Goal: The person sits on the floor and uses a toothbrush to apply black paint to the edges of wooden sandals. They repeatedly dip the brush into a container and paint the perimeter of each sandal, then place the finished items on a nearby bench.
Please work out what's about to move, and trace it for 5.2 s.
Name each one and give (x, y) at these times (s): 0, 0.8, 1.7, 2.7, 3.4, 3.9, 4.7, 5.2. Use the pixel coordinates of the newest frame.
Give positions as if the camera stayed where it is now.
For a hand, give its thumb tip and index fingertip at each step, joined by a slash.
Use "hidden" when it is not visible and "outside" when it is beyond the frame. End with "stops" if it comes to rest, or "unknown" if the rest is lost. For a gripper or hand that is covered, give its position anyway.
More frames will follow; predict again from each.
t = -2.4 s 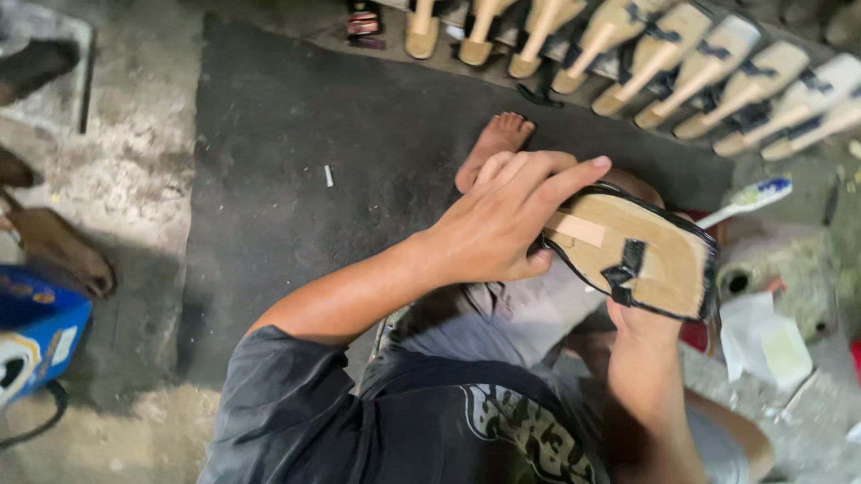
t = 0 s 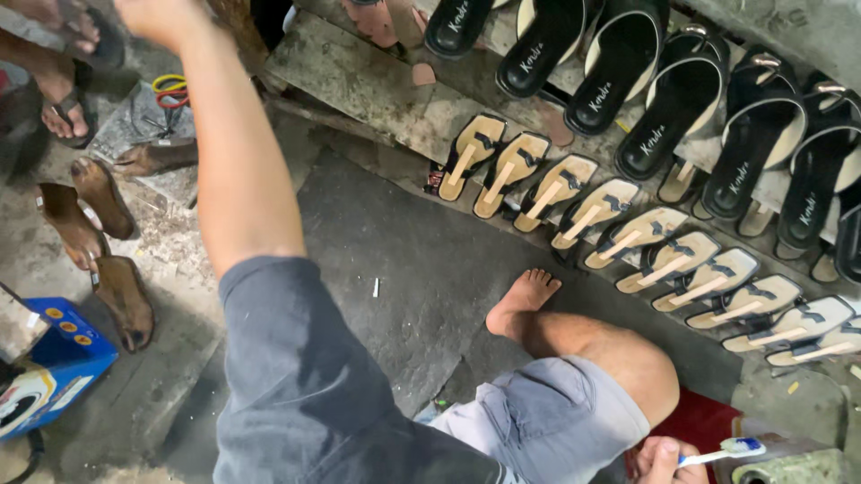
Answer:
white and blue toothbrush: (713, 456) outside outside outside outside outside outside outside
black sandal with tan sole: hidden (655, 393) (650, 415) (688, 464) (701, 481) outside (675, 453) (683, 446)
left hand: outside (672, 348)/(682, 335) (636, 430)/(648, 401) (612, 483)/(673, 472) outside outside (627, 473)/(685, 439) (632, 466)/(686, 437)
right hand: (674, 435)/(650, 453) (604, 474)/(646, 475) outside outside outside outside outside outside

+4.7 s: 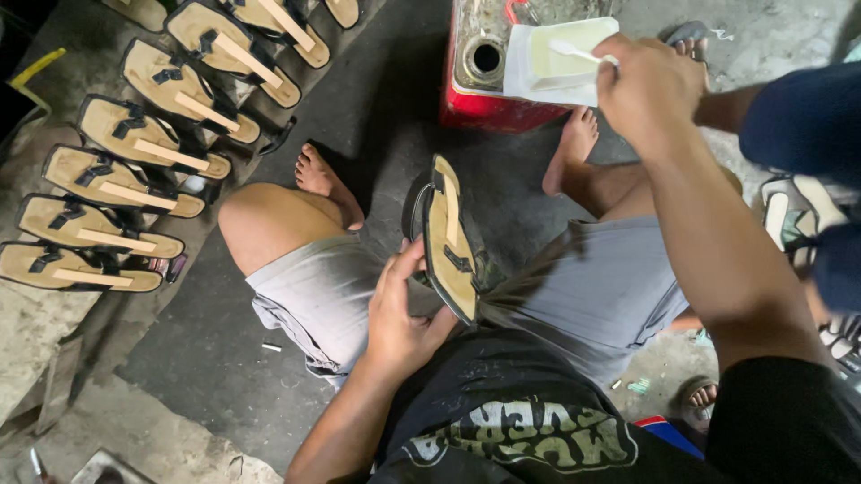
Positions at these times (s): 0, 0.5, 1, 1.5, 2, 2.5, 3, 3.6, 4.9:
white and blue toothbrush: (587, 56) (587, 130) (501, 220) (506, 276) (521, 282) (522, 298) (516, 286) (519, 277) (522, 273)
black sandal with tan sole: (447, 242) (438, 234) (471, 245) (459, 240) (468, 253) (475, 269) (470, 274) (481, 303) (471, 324)
left hand: (459, 299)/(423, 241) (451, 295)/(413, 250) (475, 319)/(457, 289) (476, 314)/(450, 262) (481, 320)/(451, 257) (482, 328)/(454, 257) (478, 332)/(450, 263) (471, 339)/(463, 259) (444, 296)/(446, 240)
right hand: (608, 68)/(600, 60) (604, 148)/(600, 133) (520, 239)/(512, 223) (517, 281)/(514, 267) (522, 285)/(525, 272) (527, 289)/(533, 279) (517, 287)/(524, 276) (527, 265)/(535, 257) (531, 260)/(537, 256)

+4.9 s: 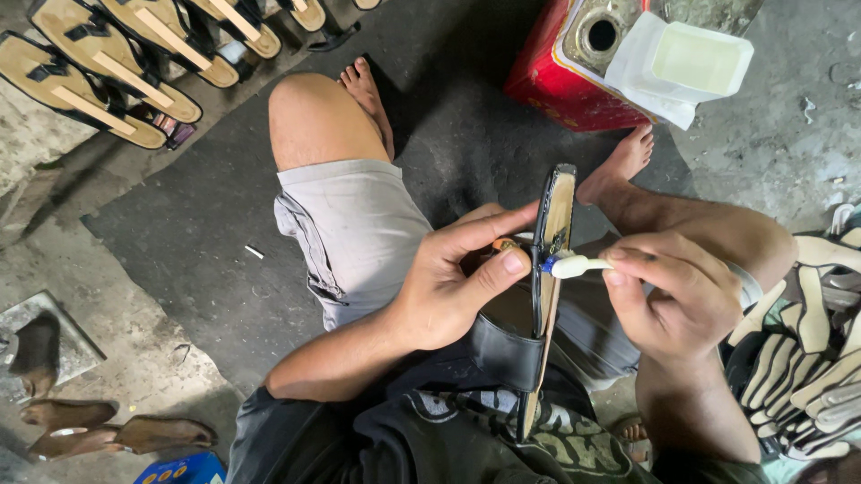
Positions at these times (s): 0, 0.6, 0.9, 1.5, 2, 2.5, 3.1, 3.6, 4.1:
white and blue toothbrush: (595, 265) (579, 221) (623, 303) (584, 262) (698, 68) (660, 159) (587, 216) (571, 236) (572, 248)
black sandal with tan sole: (541, 298) (526, 300) (486, 210) (492, 143) (492, 184) (502, 190) (542, 209) (539, 184) (524, 166)
left hand: (523, 262)/(540, 206) (477, 258)/(491, 210) (413, 175)/(452, 135) (443, 190)/(529, 181) (450, 192)/(500, 211) (463, 203)/(501, 235) (502, 230)/(533, 236) (499, 227)/(532, 187) (479, 220)/(511, 172)
right hand: (608, 255)/(620, 252) (587, 237)/(597, 228) (567, 323)/(564, 280) (526, 275)/(530, 247) (714, 88)/(711, 81) (676, 185)/(678, 171) (600, 215)/(610, 209) (580, 234)/(589, 230) (573, 249)/(585, 242)

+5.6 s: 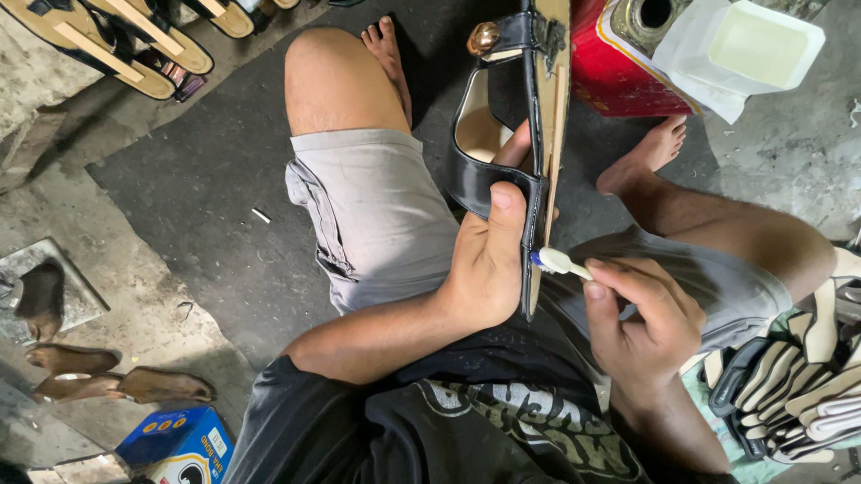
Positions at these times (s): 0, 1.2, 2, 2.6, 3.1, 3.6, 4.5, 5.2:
white and blue toothbrush: (579, 270) (737, 206) (744, 127) (574, 237) (575, 273) (612, 249) (650, 207) (629, 230)
black sandal with tan sole: (541, 141) (593, 168) (531, 159) (557, 171) (561, 185) (580, 231) (599, 258) (586, 255)
left hand: (506, 194)/(525, 132) (581, 206)/(582, 132) (531, 208)/(497, 175) (532, 228)/(523, 227) (539, 229)/(537, 201) (564, 281)/(575, 202) (577, 267)/(611, 170) (578, 243)/(598, 141)
right hand: (593, 269)/(600, 262) (686, 198)/(692, 189) (754, 142)/(755, 124) (579, 254)/(585, 238) (581, 272)/(593, 263) (612, 253)/(626, 240) (651, 210)/(669, 201) (634, 226)/(652, 222)

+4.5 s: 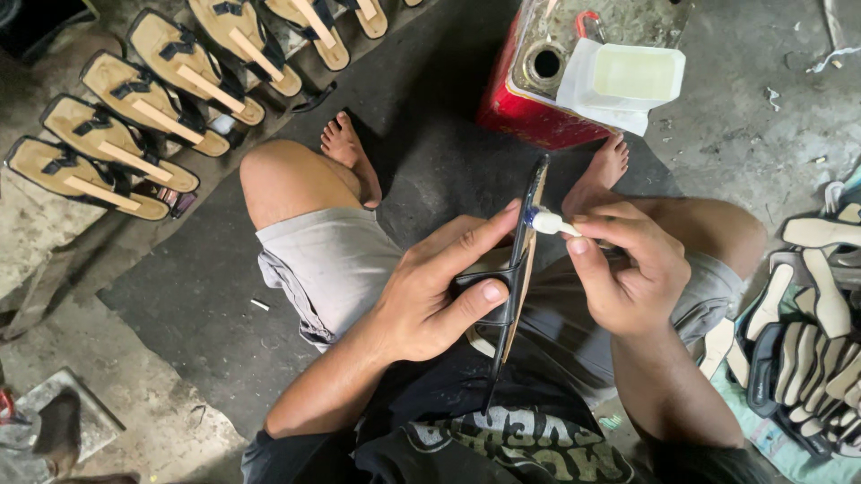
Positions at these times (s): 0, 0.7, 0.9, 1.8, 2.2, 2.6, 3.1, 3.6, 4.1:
white and blue toothbrush: (570, 230) (559, 252) (552, 277) (537, 276) (550, 275) (590, 75) (451, 161) (426, 155) (414, 163)
black sandal with tan sole: (518, 280) (508, 279) (506, 266) (552, 191) (579, 194) (570, 178) (223, 213) (137, 261) (134, 255)
left hand: (502, 290)/(511, 209) (497, 270)/(494, 189) (492, 260)/(486, 179) (485, 241)/(450, 171) (510, 272)/(433, 177) (440, 315)/(394, 263) (279, 250)/(203, 237) (168, 234)/(149, 254) (165, 229)/(143, 250)
right hand: (573, 232)/(583, 222) (563, 248)/(575, 241) (557, 270)/(566, 261) (574, 220)/(545, 203) (600, 198)/(572, 164) (524, 224)/(518, 173) (434, 185)/(444, 162) (407, 185)/(418, 162) (395, 196)/(403, 164)

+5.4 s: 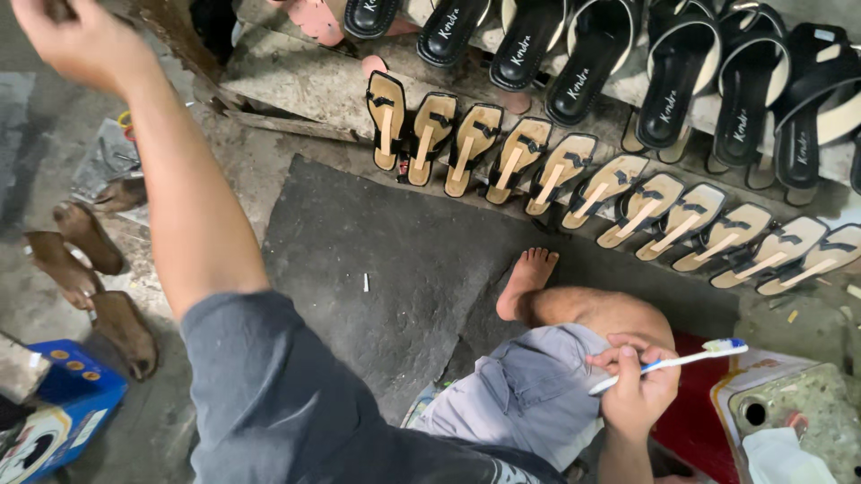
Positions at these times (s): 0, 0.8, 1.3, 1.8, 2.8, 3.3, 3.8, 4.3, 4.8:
white and blue toothbrush: (670, 363) outside outside (804, 468) outside (726, 472) outside outside outside
black sandal with tan sole: hidden (706, 388) (663, 415) (638, 424) (694, 434) (681, 460) (677, 455) (671, 461) (690, 429)
left hand: outside (667, 388)/(669, 340) (684, 366)/(672, 383) (647, 383)/(635, 403) outside/(692, 454) outside outside outside outside/(682, 414)
right hand: (629, 349)/(646, 352) (667, 482)/outside outside outside/(814, 483) outside outside/(740, 483) outside outside outside

